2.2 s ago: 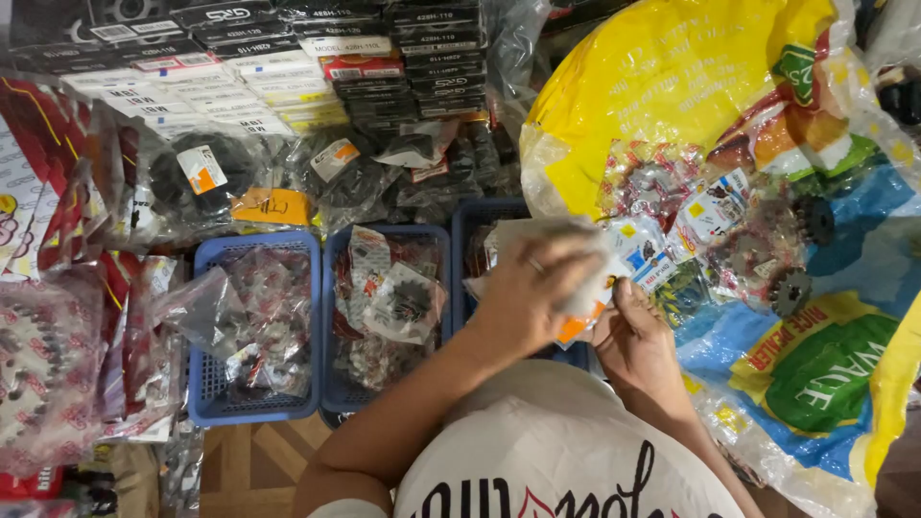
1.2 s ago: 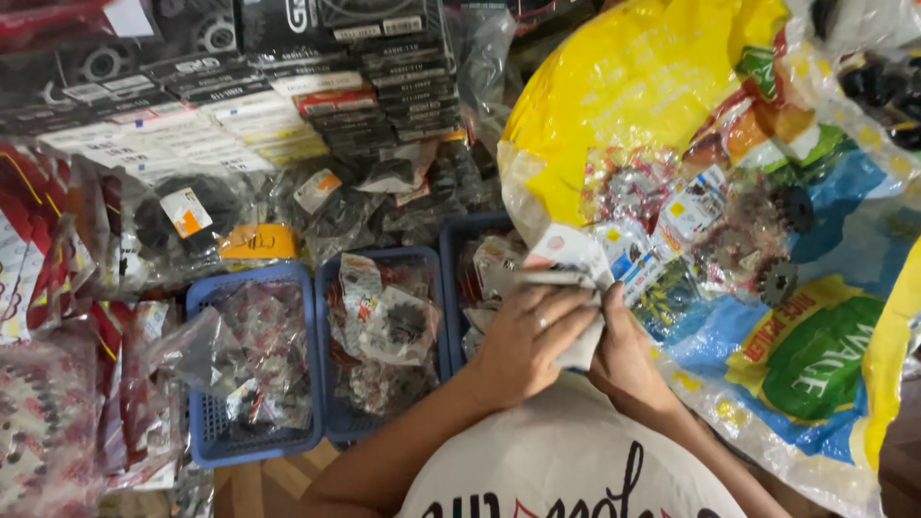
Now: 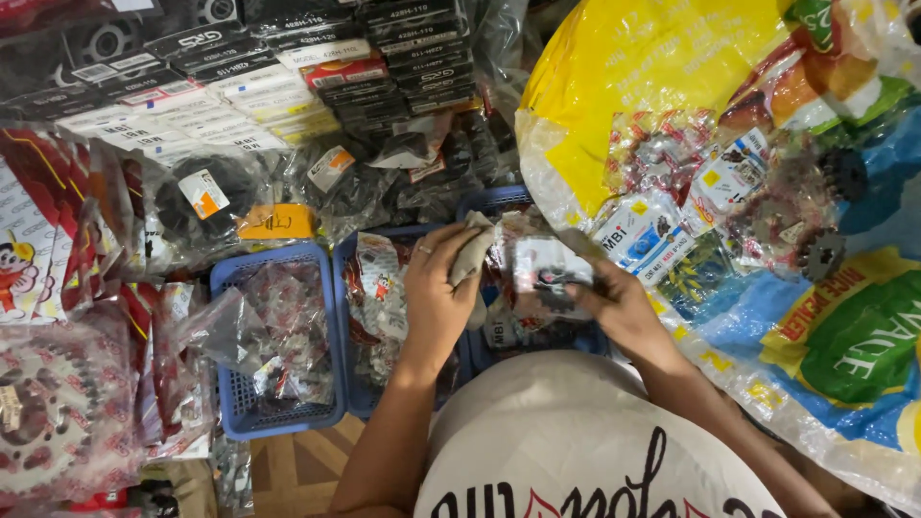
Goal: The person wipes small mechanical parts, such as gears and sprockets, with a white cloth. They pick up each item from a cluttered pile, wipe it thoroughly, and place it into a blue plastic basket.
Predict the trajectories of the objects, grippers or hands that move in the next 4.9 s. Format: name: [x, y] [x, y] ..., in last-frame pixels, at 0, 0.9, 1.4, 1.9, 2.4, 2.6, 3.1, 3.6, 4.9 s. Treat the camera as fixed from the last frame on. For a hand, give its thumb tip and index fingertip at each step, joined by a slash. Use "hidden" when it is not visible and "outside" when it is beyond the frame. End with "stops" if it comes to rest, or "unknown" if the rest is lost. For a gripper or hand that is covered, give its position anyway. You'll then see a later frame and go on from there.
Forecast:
white cloth: [472, 250] [497, 284] [582, 274] [499, 237] [519, 308] [510, 287] [579, 309] [564, 294] [519, 279]
sprocket in white and orange packet: [551, 276] [526, 244] [526, 244] [526, 244] [526, 244] [526, 244] [526, 244] [526, 244] hidden
sprocket in red-patterned clear packet: [658, 154] [652, 151] [617, 239] [571, 279] [588, 275] [569, 267] [574, 268] [568, 322] [523, 246]
left hand: [480, 252]/[481, 228] [515, 276]/[516, 253] [600, 291]/[603, 246] [507, 253]/[517, 215] [549, 297]/[539, 274] [538, 284]/[532, 262] [579, 302]/[588, 291] [556, 300]/[573, 270] [512, 281]/[525, 260]
right hand: [566, 299]/[570, 265] [629, 176]/[630, 159] [653, 235]/[636, 230] [632, 264]/[607, 265] [610, 277]/[615, 270] [596, 273]/[592, 252] [605, 277]/[597, 273] [592, 332]/[589, 282] [681, 260]/[710, 238]

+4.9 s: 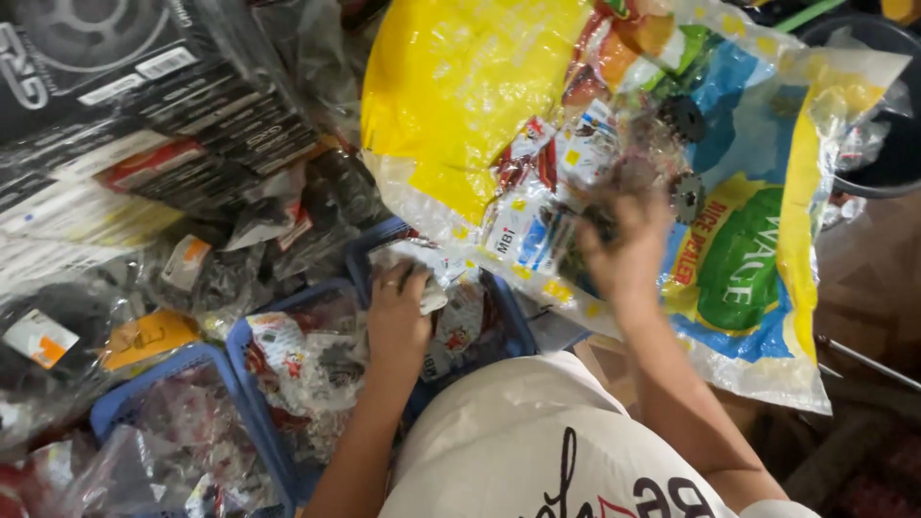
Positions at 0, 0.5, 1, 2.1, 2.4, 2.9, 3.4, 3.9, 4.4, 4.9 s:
white cloth: [429, 288] [426, 275] [430, 276] [413, 274] [441, 328] [479, 331] [398, 295] [418, 305] [438, 306] [494, 278]
small silver sprocket: [688, 197] [669, 193] [632, 221] [481, 298] [467, 303] [496, 315] hidden hidden hidden hidden
sprocket in red-patterned clear packet: [617, 191] [617, 191] [617, 191] [617, 191] [617, 191] [617, 191] [617, 191] [617, 191] [587, 167] [512, 261]
left hand: [424, 291]/[427, 268] [430, 286]/[427, 261] [437, 289]/[441, 258] [427, 273]/[421, 249] [462, 310]/[448, 281] [487, 348]/[488, 307] [412, 294]/[404, 270] [431, 298]/[427, 276] [454, 297]/[448, 279] [492, 282]/[500, 260]
right hand: [573, 224]/[592, 196] [645, 203]/[681, 171] [599, 244]/[628, 203] [529, 276]/[501, 285] [511, 278]/[502, 289] [515, 308]/[484, 289] [471, 329]/[475, 271] [573, 221]/[597, 185] [595, 203]/[611, 204] [551, 244]/[540, 243]

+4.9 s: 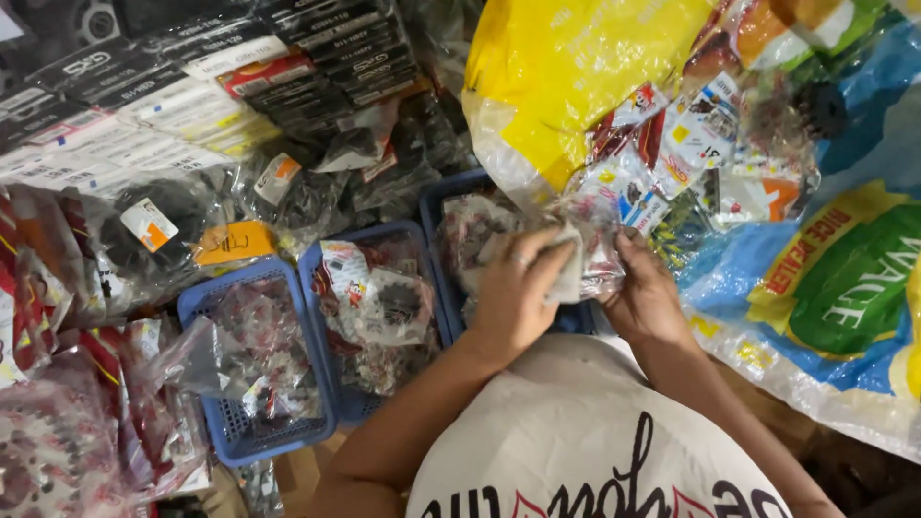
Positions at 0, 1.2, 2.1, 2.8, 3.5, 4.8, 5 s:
white cloth: [564, 263] [486, 309] [516, 260] [494, 290] [510, 292] [544, 249] [561, 294]
sprocket in red-patterned clear packet: [594, 248] [529, 278] [542, 266] [469, 230] stops
sprocket in blue and white packet: [698, 132] [698, 132] [698, 132] [698, 132] [678, 131] [561, 263] [555, 235]
left hand: [561, 267]/[574, 246] [521, 289]/[507, 255] [517, 262]/[520, 238] [492, 302]/[497, 276] [500, 301]/[511, 283] [543, 247]/[548, 221] [557, 286]/[572, 269]
right hand: [626, 238]/[614, 235] [585, 256]/[557, 259] [552, 276]/[542, 269] [552, 273]/[558, 264] [680, 168]/[686, 145] [580, 247]/[565, 254] [595, 233]/[570, 239]

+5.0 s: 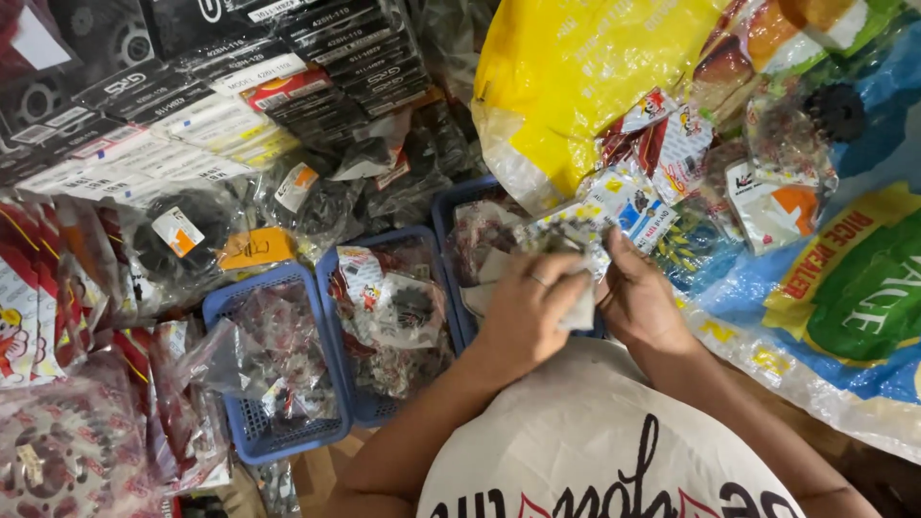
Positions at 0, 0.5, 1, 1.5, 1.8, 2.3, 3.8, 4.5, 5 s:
white cloth: [576, 299] [497, 262] [508, 266] [542, 274] [485, 289] [466, 269] [565, 260] [503, 265] [539, 274]
sprocket in blue and white packet: [570, 237] [560, 266] [561, 245] [561, 280] [542, 287] [508, 242] hidden hidden hidden
sprocket in blue and white MBI packet: [630, 206] [630, 206] [630, 206] [630, 206] [630, 206] [604, 215] [586, 252] [563, 253] [573, 269]
left hand: [572, 290]/[587, 273] [520, 245]/[515, 223] [529, 261]/[517, 240] [555, 271]/[553, 250] [520, 287]/[507, 248] [486, 247]/[469, 231] [567, 271]/[565, 239] [515, 237]/[508, 223] [567, 300]/[565, 239]
right hand: [612, 237]/[586, 242] [603, 249]/[586, 247] [591, 243]/[574, 237] [564, 265]/[543, 271] [547, 309]/[538, 285] [589, 257]/[601, 209] [599, 244]/[594, 233] [603, 242]/[585, 236] [570, 270]/[578, 270]

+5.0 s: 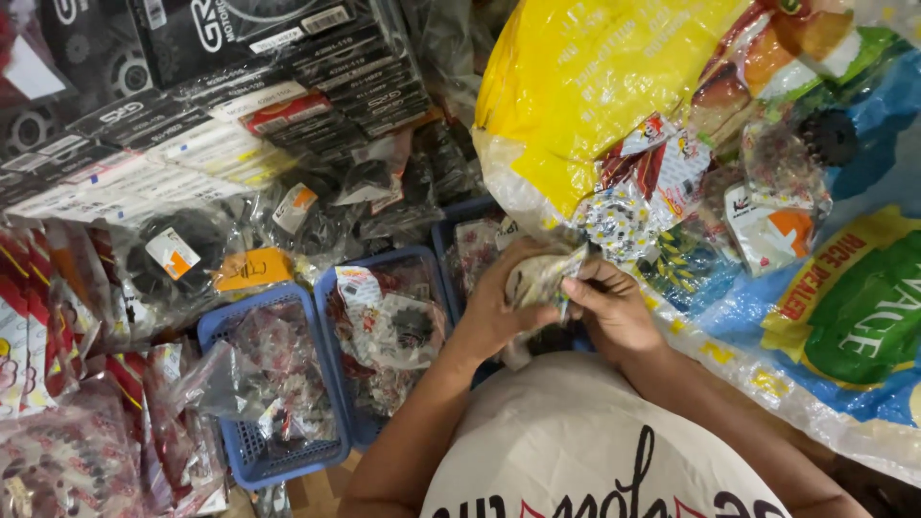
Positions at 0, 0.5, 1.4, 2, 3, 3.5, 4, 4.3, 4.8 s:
white cloth: [532, 285] [432, 295] [499, 262] [499, 261] [492, 252] [515, 295] [526, 295] [474, 315] [509, 297]
sprocket in blue and white MBI packet: [564, 281] [526, 279] [505, 254] [505, 254] [505, 254] [505, 254] [505, 254] [505, 254] hidden
sprocket in blue and white packet: hidden hidden hidden [794, 191] [546, 299] [546, 295] [541, 316] [530, 305] [489, 253]
sprocket in crinkled clear red-print packet: [781, 164] [781, 164] [772, 163] [719, 189] stops
left hand: [559, 310]/[558, 251] [456, 286]/[445, 275] [500, 280]/[498, 247] [504, 280]/[501, 245] [501, 262]/[498, 227] [531, 292]/[523, 268] [537, 296]/[533, 276] [505, 313]/[500, 289] [524, 299]/[522, 270]
right hand: [565, 282]/[573, 283] [538, 280]/[545, 276] [738, 206]/[800, 163] [768, 194]/[760, 191] [598, 265]/[589, 278] [608, 268]/[559, 245] [552, 314]/[537, 313] [550, 300]/[551, 264] [567, 314]/[566, 287]

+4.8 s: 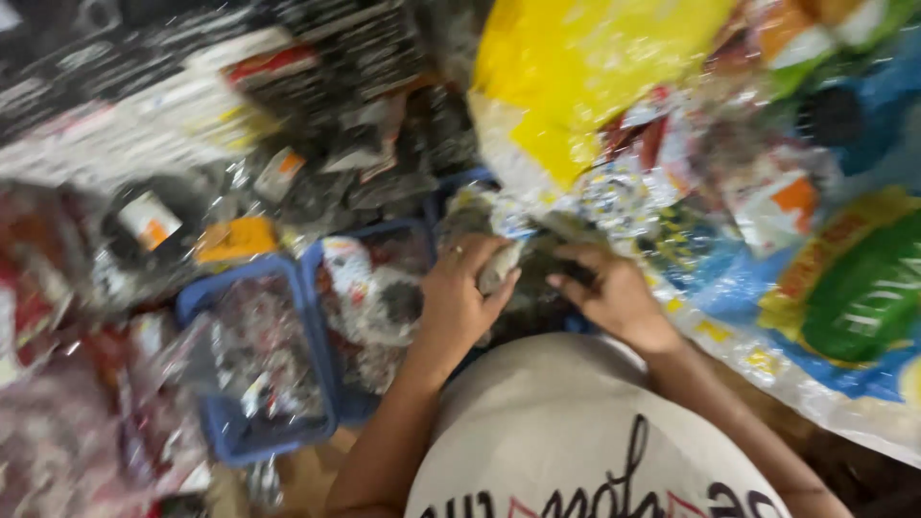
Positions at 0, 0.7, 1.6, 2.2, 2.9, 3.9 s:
white cloth: [498, 268] [524, 280] [521, 269] [509, 250] [502, 279] [421, 262]
small black sprocket: [830, 115] [830, 115] [797, 92] [574, 212] [538, 255] [475, 279]
sprocket in white and orange packet: [774, 206] [771, 183] [763, 191] stops
left hand: [514, 270]/[511, 239] [519, 294]/[538, 262] [523, 284]/[541, 256] [523, 260]/[519, 211] [533, 274]/[525, 227] [448, 242]/[434, 227]
right hand: [557, 284]/[556, 257] [772, 168]/[785, 154] [758, 120]/[816, 79] [583, 243]/[581, 184] [566, 242]/[552, 234] [503, 275]/[506, 259]

